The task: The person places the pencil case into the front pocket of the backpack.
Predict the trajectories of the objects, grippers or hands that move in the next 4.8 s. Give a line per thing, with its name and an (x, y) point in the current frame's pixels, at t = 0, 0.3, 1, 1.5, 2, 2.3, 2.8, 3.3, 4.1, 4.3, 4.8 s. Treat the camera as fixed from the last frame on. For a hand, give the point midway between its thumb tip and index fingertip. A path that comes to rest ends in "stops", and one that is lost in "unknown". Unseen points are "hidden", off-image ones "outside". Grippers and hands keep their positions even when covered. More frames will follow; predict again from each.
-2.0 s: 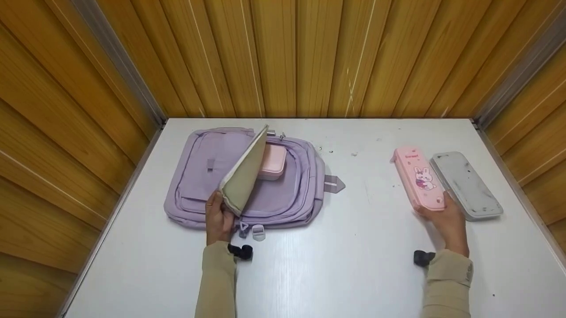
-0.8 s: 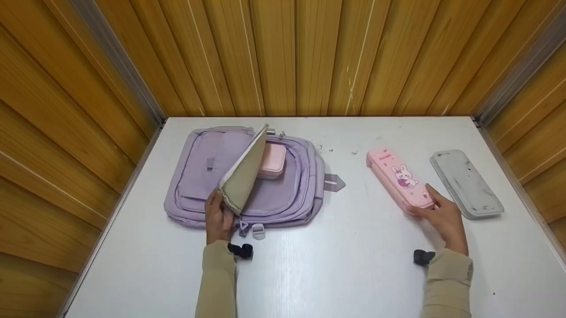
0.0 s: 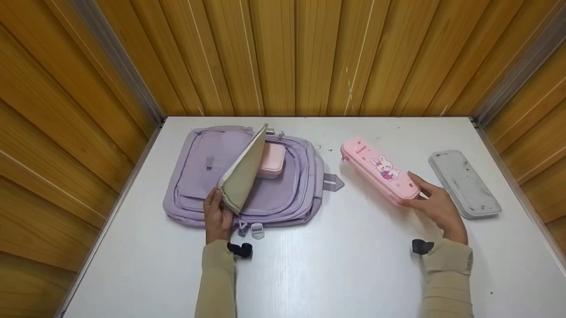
pink bunny pencil case: (380, 170) (372, 169) (342, 179) (325, 184) (314, 188) (305, 189) (290, 191) (288, 191) (282, 191) stops
right hand: (410, 189) (402, 186) (374, 190) (358, 192) (348, 193) (338, 193) (325, 194) (321, 195) (311, 195) (309, 196) (314, 192)

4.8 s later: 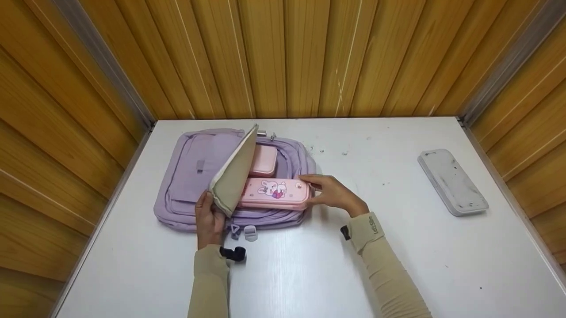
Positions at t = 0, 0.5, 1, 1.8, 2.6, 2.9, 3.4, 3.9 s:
pink bunny pencil case: (270, 193) (269, 192) (266, 192) (260, 192) stops
right hand: (306, 193) (309, 194) (304, 193) (293, 195) (291, 196) (287, 196) (281, 196) (276, 194)

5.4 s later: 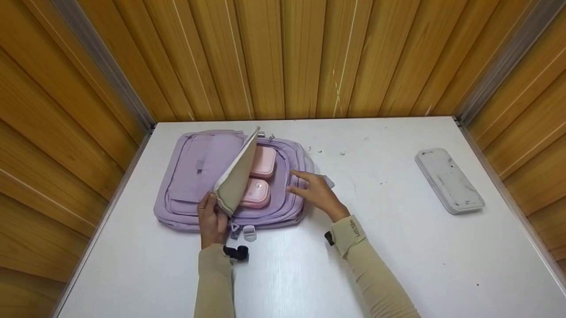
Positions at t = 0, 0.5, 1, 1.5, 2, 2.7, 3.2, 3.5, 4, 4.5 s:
gray pencil case: (449, 181) (449, 181) (449, 181) (449, 181) (449, 181) (445, 179) (432, 181) (417, 182) (388, 188) (367, 184)
right hand: (294, 182) (353, 166) (403, 167) (445, 176) (460, 189) (464, 197) (452, 200) (440, 200) (414, 204) (395, 198)

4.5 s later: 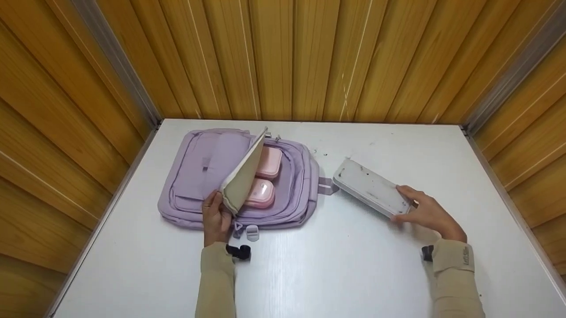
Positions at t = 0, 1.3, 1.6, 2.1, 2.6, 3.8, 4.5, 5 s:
gray pencil case: (373, 189) (308, 190) (300, 192) (292, 192) (288, 193) (277, 190) stops
right hand: (400, 205) (340, 198) (331, 199) (324, 201) (320, 202) (305, 197) (306, 194) (312, 194)

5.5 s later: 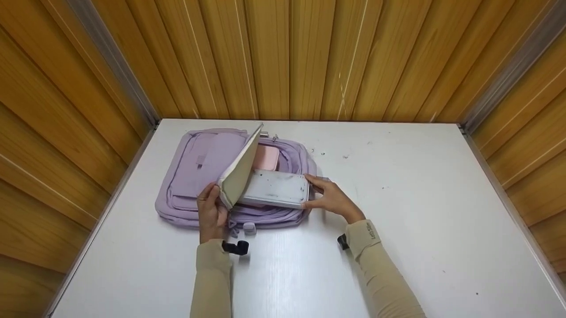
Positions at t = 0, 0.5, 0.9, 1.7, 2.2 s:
right hand: (308, 193) (303, 192) (300, 191) (294, 191) (289, 191)

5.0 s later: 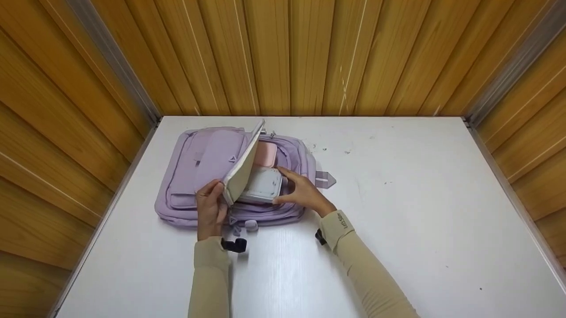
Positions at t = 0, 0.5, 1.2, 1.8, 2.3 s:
left hand: (225, 184) (225, 184) (228, 185) (230, 183) (256, 189)
right hand: (280, 187) (282, 188) (272, 185) (272, 184) (299, 180)

